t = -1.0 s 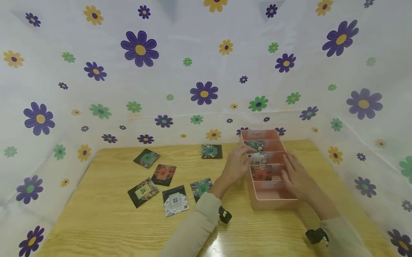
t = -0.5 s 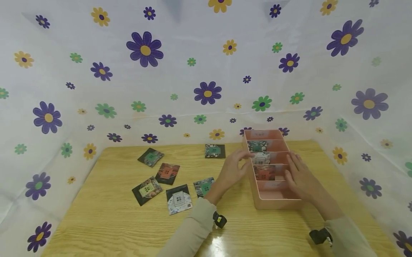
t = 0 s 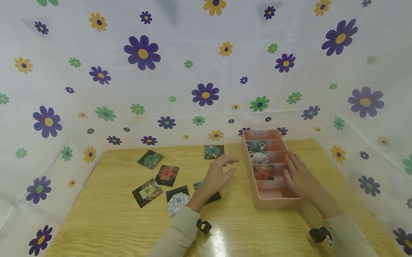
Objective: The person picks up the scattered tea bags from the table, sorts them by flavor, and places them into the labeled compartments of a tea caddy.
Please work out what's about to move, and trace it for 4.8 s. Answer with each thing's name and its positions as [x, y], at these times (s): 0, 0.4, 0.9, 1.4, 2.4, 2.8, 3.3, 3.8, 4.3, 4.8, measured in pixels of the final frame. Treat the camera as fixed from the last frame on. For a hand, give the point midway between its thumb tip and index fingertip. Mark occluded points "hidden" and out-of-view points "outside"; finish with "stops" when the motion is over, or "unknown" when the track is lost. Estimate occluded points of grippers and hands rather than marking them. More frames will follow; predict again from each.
green tea bag: [207, 191] [207, 191] [207, 191] [207, 191] [208, 189] [208, 188] [209, 186] [211, 181] [212, 178] [219, 177]
left hand: [238, 163] [226, 166] [212, 172] [209, 183] [210, 189] [209, 186] [209, 182] [211, 177] [212, 174] [218, 174]

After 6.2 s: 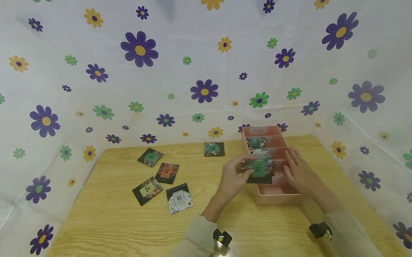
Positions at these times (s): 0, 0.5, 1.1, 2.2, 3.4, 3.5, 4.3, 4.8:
green tea bag: [258, 170] [269, 169] [274, 176] [270, 186] stops
left hand: [255, 163] [264, 165] [269, 172] [267, 178] [224, 181] [219, 181] [189, 190] [187, 196]

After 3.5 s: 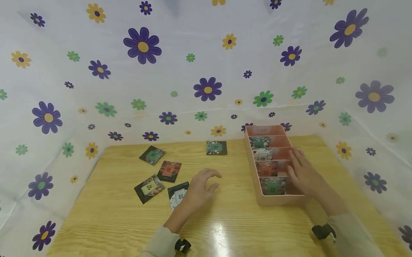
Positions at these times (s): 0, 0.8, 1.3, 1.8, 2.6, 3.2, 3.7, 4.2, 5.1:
white tea bag: [179, 196] [179, 196] [183, 199] [185, 196] [197, 185] [203, 175] [204, 170] [212, 167] [248, 151]
left hand: [222, 180] [191, 189] [189, 195] [191, 187] [199, 179] [203, 170] [205, 165] [213, 162] [243, 148]

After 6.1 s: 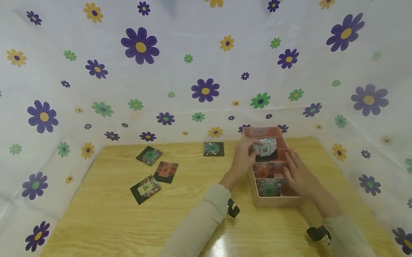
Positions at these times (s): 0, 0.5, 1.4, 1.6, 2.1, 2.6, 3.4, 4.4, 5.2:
white tea bag: [265, 149] [264, 154] [260, 157] stops
left hand: [260, 148] [259, 153] [239, 145] [233, 144] [217, 141] [215, 143] [215, 149] [210, 150] [209, 146]

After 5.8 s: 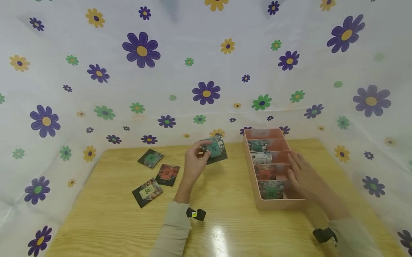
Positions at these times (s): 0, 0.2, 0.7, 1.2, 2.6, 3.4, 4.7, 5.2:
teal floral tea bag: [214, 149] [214, 149] [219, 149] [229, 149] [254, 134] [259, 143] [260, 146] [260, 146]
left hand: [213, 147] [213, 146] [218, 147] [226, 145] [250, 133] [253, 139] [229, 154] [205, 157]

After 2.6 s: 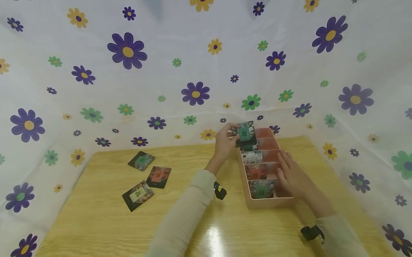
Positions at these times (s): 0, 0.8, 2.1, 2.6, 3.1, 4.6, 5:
teal floral tea bag: [245, 133] [249, 142] [250, 146] stops
left hand: [240, 132] [244, 138] [219, 154] [195, 158] [171, 166] [145, 195] [146, 192]

